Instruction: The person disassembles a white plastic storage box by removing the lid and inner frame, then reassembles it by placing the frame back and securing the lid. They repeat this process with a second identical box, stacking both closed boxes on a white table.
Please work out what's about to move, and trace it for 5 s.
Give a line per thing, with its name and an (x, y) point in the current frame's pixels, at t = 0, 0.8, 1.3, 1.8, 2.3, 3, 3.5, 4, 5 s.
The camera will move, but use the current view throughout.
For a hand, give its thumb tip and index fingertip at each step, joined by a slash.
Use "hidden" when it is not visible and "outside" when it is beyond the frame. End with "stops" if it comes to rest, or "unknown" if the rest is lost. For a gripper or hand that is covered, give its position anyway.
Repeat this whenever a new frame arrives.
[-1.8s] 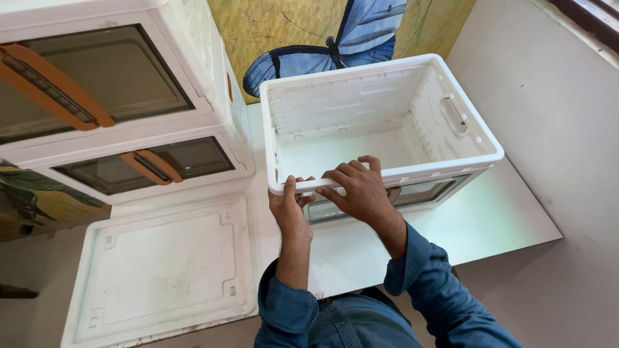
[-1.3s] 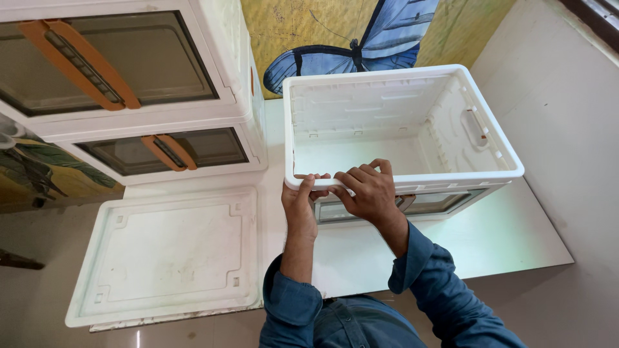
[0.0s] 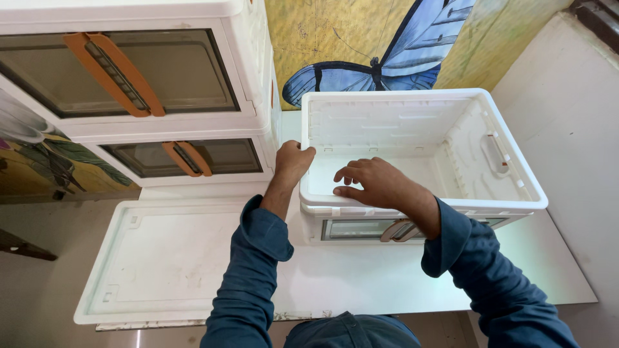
white rectangular plastic rim frame: (414, 146) (417, 148) (416, 149) (419, 151) (422, 152) (424, 147) (424, 162) (444, 164) (442, 176)
left hand: (311, 151)/(306, 153) (312, 135)/(301, 136) (309, 134)/(295, 129) (313, 134)/(299, 131) (315, 129)/(303, 130) (318, 138)/(306, 130) (328, 171)/(309, 145) (349, 181)/(349, 149) (376, 176)/(357, 154)
right hand: (336, 193)/(340, 185) (338, 128)/(333, 120) (321, 108)/(320, 88) (326, 104)/(329, 94) (327, 99)/(328, 89) (366, 98)/(364, 82) (385, 124)/(387, 95) (425, 126)/(425, 98) (525, 153)/(536, 142)

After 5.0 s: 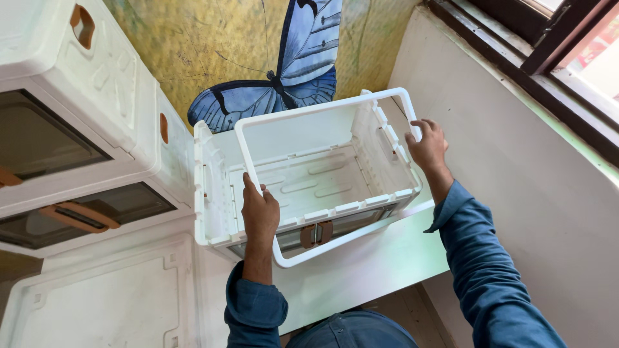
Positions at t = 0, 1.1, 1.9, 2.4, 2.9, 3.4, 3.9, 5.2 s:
white rectangular plastic rim frame: (337, 174) (361, 165) (374, 171) (377, 183) (363, 194) (315, 235) (208, 279) (76, 328)
left hand: (266, 191)/(245, 174) (295, 172)/(270, 142) (333, 188)/(322, 157) (388, 238)/(394, 216) (406, 273)/(396, 262) (368, 313)/(361, 301) outside/(269, 345) outside
right hand: (407, 135)/(413, 124) (450, 178)/(457, 165) (478, 192)/(489, 176) (480, 214)/(491, 200) (475, 213)/(489, 197) (433, 241)/(442, 223) (339, 267)/(346, 247) (207, 295)/(211, 277)

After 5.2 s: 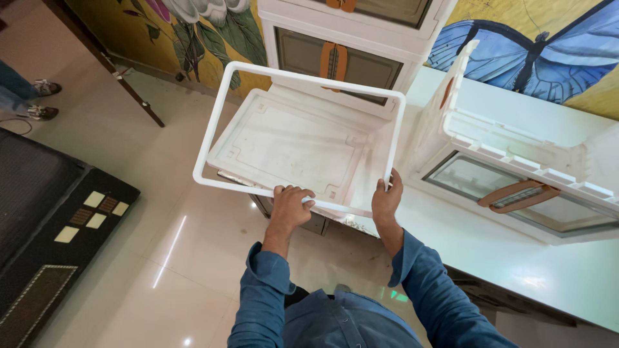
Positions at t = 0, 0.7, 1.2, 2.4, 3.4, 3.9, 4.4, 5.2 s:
white rectangular plastic rim frame: (303, 137) (290, 142) stops
white foldable storage box with brown handles: (527, 159) (527, 159) (527, 159) (527, 159) (527, 159) (521, 151) (520, 150) (519, 147)
left hand: (312, 202)/(313, 198) (283, 187)/(285, 186) (283, 188)/(284, 186) (321, 191)/(321, 181) (427, 156)/(440, 128) (428, 151)/(444, 124) (429, 151)/(444, 126) (433, 147)/(447, 134)
right hand: (381, 181)/(392, 170) (352, 182)/(364, 173) (349, 183)/(359, 174) (361, 183)/(373, 177) (453, 155)/(473, 137) (457, 155)/(477, 136) (455, 148)/(477, 123) (450, 128)/(472, 103)

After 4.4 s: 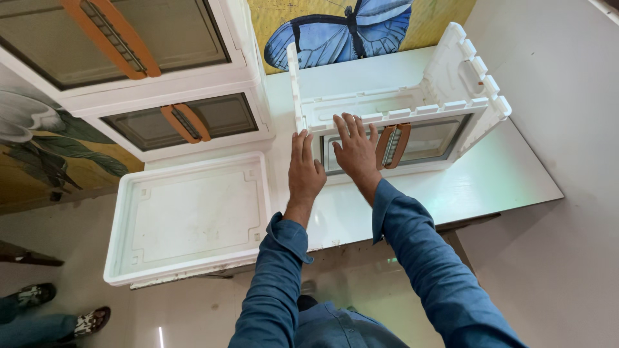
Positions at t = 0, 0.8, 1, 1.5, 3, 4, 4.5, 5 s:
white foldable storage box with brown handles: (389, 116) (388, 112) (393, 111) (392, 121) (384, 119) (380, 126) (394, 126) (405, 127)
left hand: (313, 161)/(310, 135) (318, 153)/(319, 139) (322, 152)/(326, 139) (325, 154)/(329, 145) (357, 164)/(356, 146) (358, 172)/(361, 163) (414, 152)/(415, 142) (449, 140)/(447, 128)
right hand: (334, 145)/(337, 116) (327, 125)/(331, 96) (327, 123)/(330, 96) (327, 135)/(331, 114) (371, 136)/(371, 140) (377, 162)/(377, 154) (463, 145)/(486, 139) (501, 127)/(514, 113)

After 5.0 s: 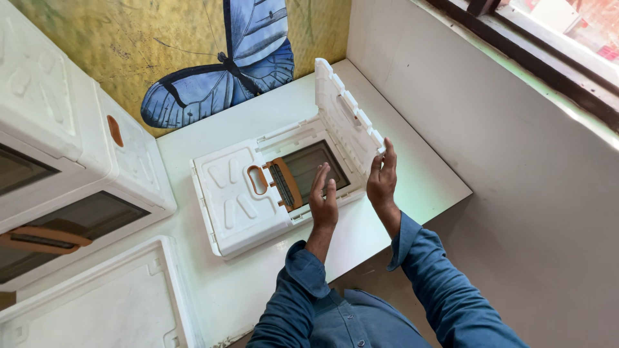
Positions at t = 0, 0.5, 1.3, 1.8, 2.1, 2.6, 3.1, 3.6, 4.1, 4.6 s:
white rectangular plastic rim frame: (102, 304) (102, 304) (102, 304) (102, 304) (102, 304) (102, 304) (102, 304) (97, 317) stops
left hand: (331, 181)/(329, 166) (301, 187)/(298, 173) (286, 208)/(282, 198) (267, 215)/(263, 203) (243, 223)/(237, 212) (202, 244)/(197, 232) (158, 293)/(150, 286) (185, 306)/(177, 303) (175, 322)/(170, 311) (178, 339)/(172, 331)
right hand: (378, 156)/(388, 139) (336, 181)/(340, 164) (305, 219)/(304, 200) (283, 221)/(283, 200) (262, 227)/(260, 206) (220, 246)/(214, 226) (187, 299)/(172, 285) (198, 308)/(184, 295) (185, 310)/(199, 290) (187, 295)/(197, 283)

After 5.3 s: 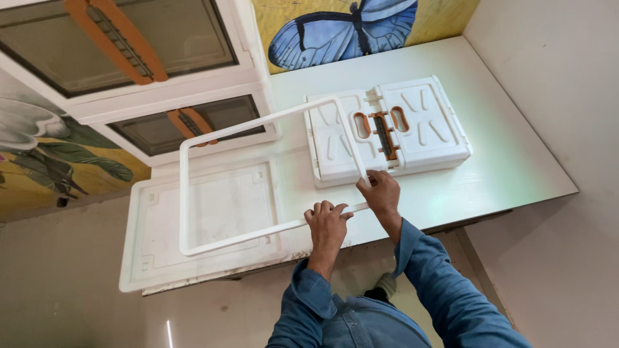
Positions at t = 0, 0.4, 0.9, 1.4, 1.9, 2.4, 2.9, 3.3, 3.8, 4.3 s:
white rectangular plastic rim frame: (273, 174) (319, 158) (384, 141) (398, 133) (398, 128) (392, 125) stops
left hand: (353, 215)/(346, 208) (393, 208)/(386, 200) (451, 200)/(444, 190) (425, 185)/(423, 174) (405, 174)/(409, 166) (393, 169)/(398, 159) (390, 176)/(396, 166) (390, 174)/(392, 158) (336, 173)/(329, 159) (274, 208)/(259, 199)
right hand: (362, 180)/(368, 173) (403, 174)/(411, 167) (463, 165)/(470, 160) (471, 155)/(477, 152) (420, 169)/(421, 159) (415, 165)/(414, 159) (416, 167)/(414, 161) (416, 166)/(412, 158) (350, 167)/(347, 159) (282, 203)/(281, 192)

